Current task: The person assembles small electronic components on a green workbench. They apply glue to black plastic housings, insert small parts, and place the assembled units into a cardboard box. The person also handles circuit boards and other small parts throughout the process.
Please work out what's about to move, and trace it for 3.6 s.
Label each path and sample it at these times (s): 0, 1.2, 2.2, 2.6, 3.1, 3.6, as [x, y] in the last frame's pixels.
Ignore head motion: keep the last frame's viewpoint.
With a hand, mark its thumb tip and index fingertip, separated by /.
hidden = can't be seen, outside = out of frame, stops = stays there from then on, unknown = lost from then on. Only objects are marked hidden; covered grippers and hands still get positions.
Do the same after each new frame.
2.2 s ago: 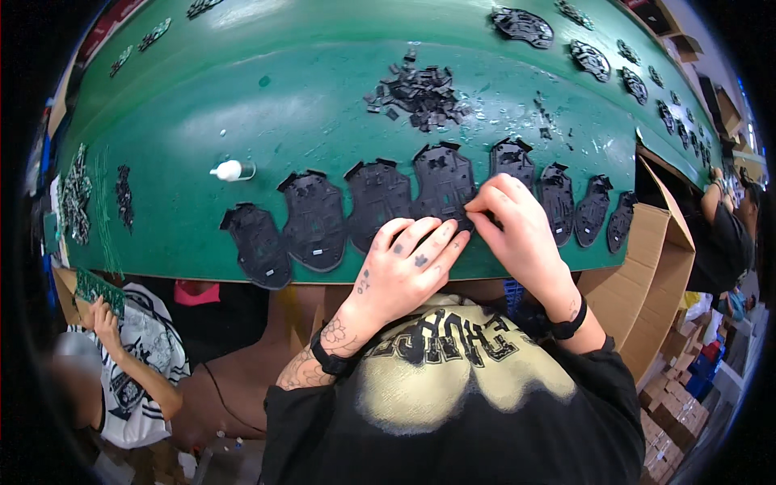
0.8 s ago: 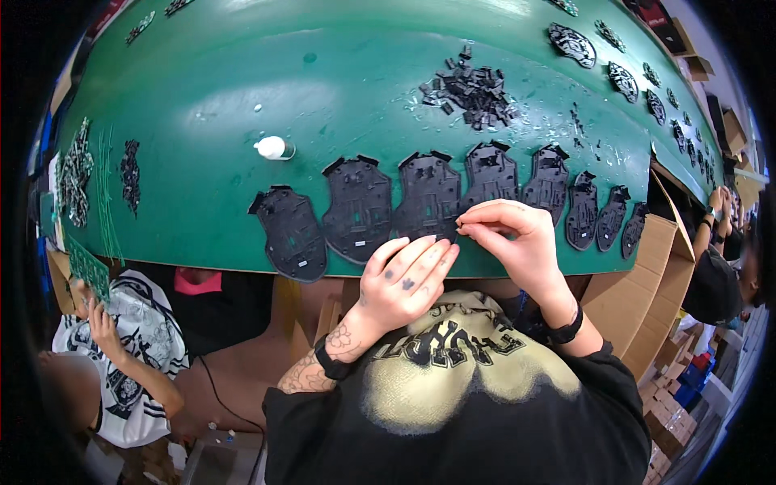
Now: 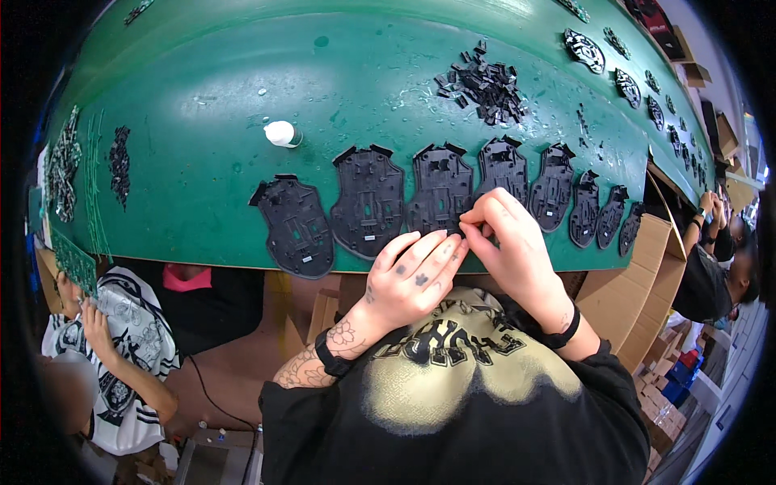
left hand: [441, 268]/[461, 245] [336, 273]/[341, 259] [351, 259]/[355, 250] [348, 258]/[354, 246] [339, 262]/[341, 247] [382, 261]/[392, 246]
right hand: [468, 230]/[473, 223] [589, 134]/[587, 124] [356, 232]/[354, 220] [345, 227]/[348, 221] [606, 164]/[608, 158] [601, 175]/[603, 168]

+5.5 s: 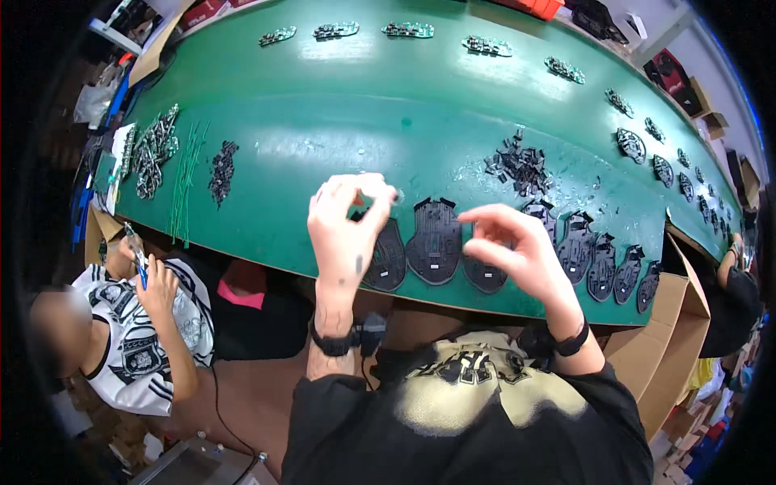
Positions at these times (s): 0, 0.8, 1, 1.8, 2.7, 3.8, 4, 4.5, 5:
small white glue bottle: [383, 193] [430, 277] [428, 271] [471, 263] [488, 275] [534, 298] [527, 302] [522, 304] [559, 293]
left hand: [387, 195]/[381, 193] [389, 306]/[389, 288] [391, 307]/[392, 288] [374, 303]/[370, 278] [452, 314]/[449, 275] [475, 331]/[486, 296] [483, 332]/[492, 293] [480, 327]/[489, 290] [528, 324]/[542, 281]
right hand: [470, 247]/[465, 225] [401, 276]/[419, 268] [398, 272]/[417, 264] [448, 258]/[464, 254] [464, 283]/[479, 261] [516, 298]/[529, 284] [511, 307]/[522, 289] [506, 310]/[516, 291] [541, 293]/[558, 278]

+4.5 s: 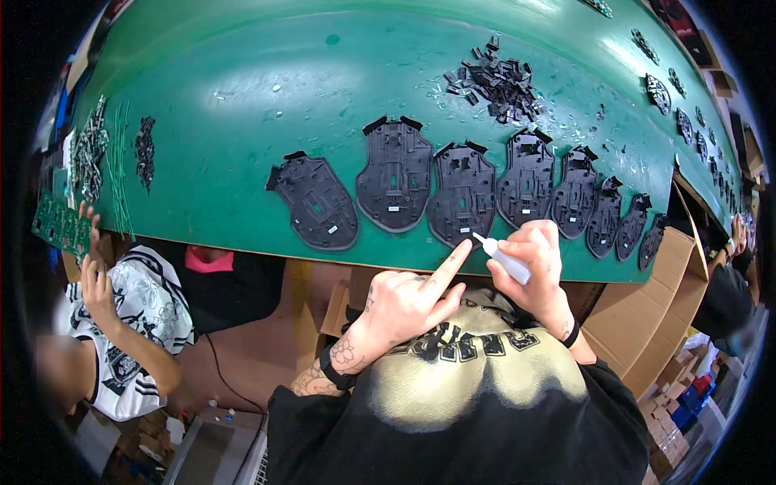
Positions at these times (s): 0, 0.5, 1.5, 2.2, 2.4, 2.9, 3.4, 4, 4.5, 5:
small white glue bottle: [507, 259] [555, 246] [601, 259] [620, 265] [631, 271] [620, 266] [645, 273] [638, 265] [654, 279] [654, 278]
left hand: [456, 286]/[464, 242] [515, 284]/[533, 232] [548, 288]/[571, 246] [554, 281]/[578, 242] [568, 289]/[593, 255] [568, 285]/[594, 252] stops
right hand: [487, 264]/[499, 245] [530, 243]/[553, 229] [581, 248]/[602, 245] [605, 253]/[621, 256] [623, 255]/[631, 262] [607, 247]/[619, 257] [645, 259]/[645, 270] [640, 247]/[637, 265] [660, 266]/[654, 280] [660, 261]/[653, 277]

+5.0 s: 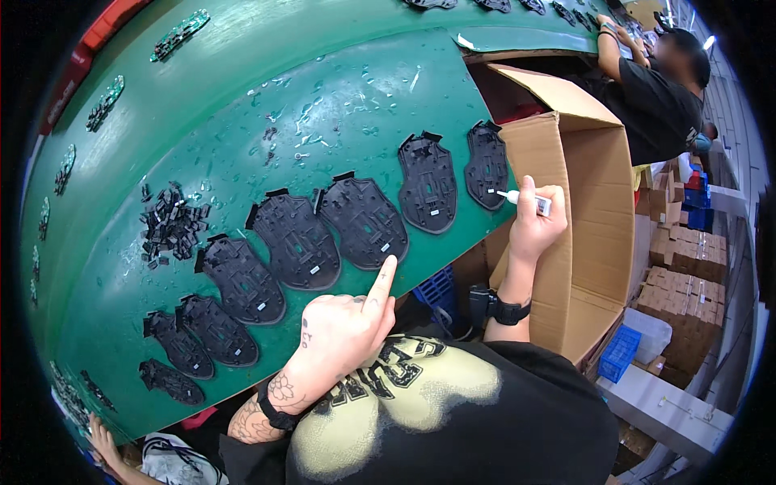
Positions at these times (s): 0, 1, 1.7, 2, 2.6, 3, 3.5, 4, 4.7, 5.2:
small white glue bottle: [530, 202] [422, 219] [127, 370] [120, 368] stops
black plastic mouse base: [172, 382] [172, 382] [172, 382] [172, 382] [161, 388] [135, 363] outside stops
black plastic mouse base: [181, 346] [181, 346] [181, 346] [181, 346] [181, 346] [181, 346] [181, 346] [187, 309] [167, 300] [157, 276]
tiny black plastic insert: hidden hidden hidden hidden hidden hidden hidden hidden [144, 184] [139, 246]
left hand: [384, 304]/[391, 257] [432, 281]/[400, 203] [129, 356]/[123, 348] [142, 354]/[116, 362] [164, 370]/[146, 372] [140, 335]/[111, 339] [155, 293]/[132, 277] [169, 299]/[150, 288] [163, 311]/[132, 284] [168, 284]/[137, 269]
right hand: [525, 177]/[530, 200] [451, 197]/[413, 202] [212, 158]/[217, 147] [199, 165]/[204, 153] [172, 341]/[165, 331] [160, 324]/[152, 300] outside outside [154, 185]/[146, 183] [150, 245]/[150, 233]

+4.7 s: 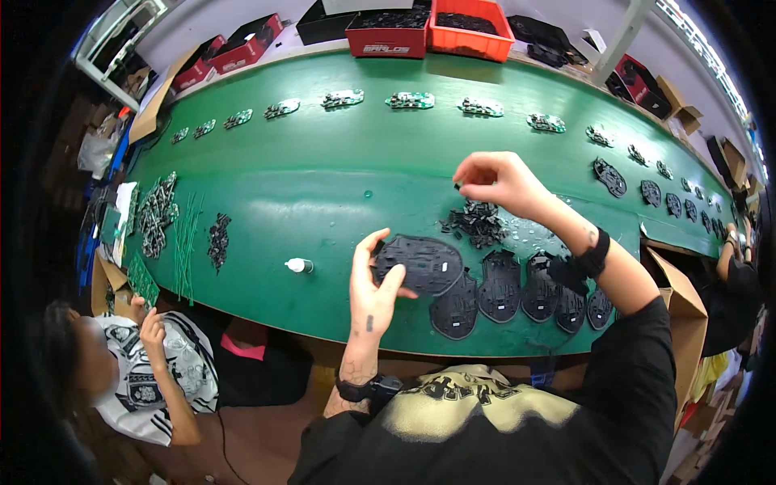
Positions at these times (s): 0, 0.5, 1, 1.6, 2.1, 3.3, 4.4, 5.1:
black plastic mouse base: [420, 264] [450, 248] [513, 243] [557, 159] [576, 165] stops
black plastic mouse base: [453, 308] [453, 308] [453, 308] [443, 299] [426, 282] [487, 240] [514, 157] [522, 157]
black plastic mouse base: [498, 286] [498, 286] [498, 286] [498, 286] [498, 286] [498, 286] [464, 288] [436, 244]
tiny black plastic insert: [457, 187] [454, 222] hidden hidden hidden hidden hidden hidden
left hand: [401, 267]/[383, 230] [439, 257]/[420, 228] [499, 247]/[480, 204] [442, 284]/[433, 259] [415, 265]/[394, 244] [471, 225]/[459, 201] [452, 274]/[435, 258] [418, 244]/[402, 217]
right hand: [467, 195]/[457, 187] [469, 230]/[468, 223] [507, 230]/[498, 224] [554, 141]/[558, 131] [464, 200]/[462, 194] [487, 228]/[471, 202] [508, 148]/[505, 137] [458, 218]/[455, 210]

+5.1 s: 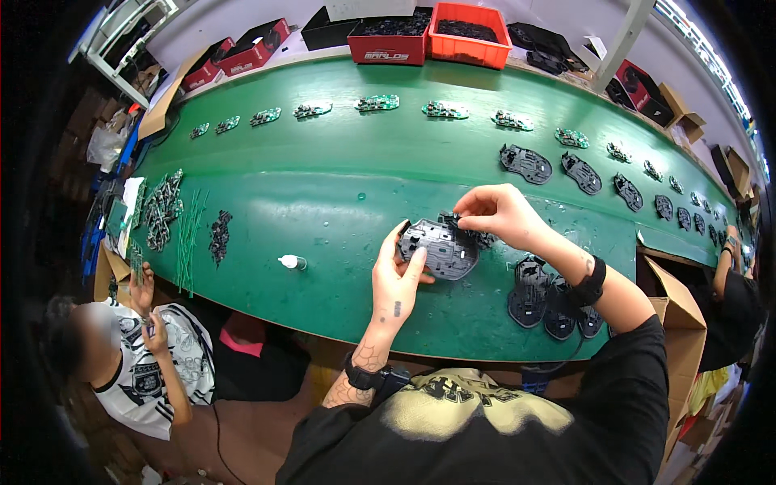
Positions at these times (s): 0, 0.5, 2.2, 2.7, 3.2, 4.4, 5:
black plastic mouse base: [439, 249] [447, 241] [460, 148] stops
black plastic mouse base: [527, 293] [527, 293] [438, 247] [401, 243] [380, 150] [397, 154] [397, 154]
black plastic mouse base: [559, 310] [559, 310] [559, 310] [559, 310] hidden [530, 300] [485, 275]
left hand: [422, 248]/[407, 221] [431, 242]/[412, 210] [419, 245]/[407, 237] [393, 243]/[377, 230] [341, 271]/[328, 249] [528, 285]/[534, 263] [473, 264]/[476, 241]
right hand: [462, 223]/[460, 215] [453, 230]/[445, 217] [461, 205]/[453, 200] [409, 230]/[404, 219] [392, 141]/[397, 133] [557, 216]/[555, 210] [498, 276]/[504, 263]

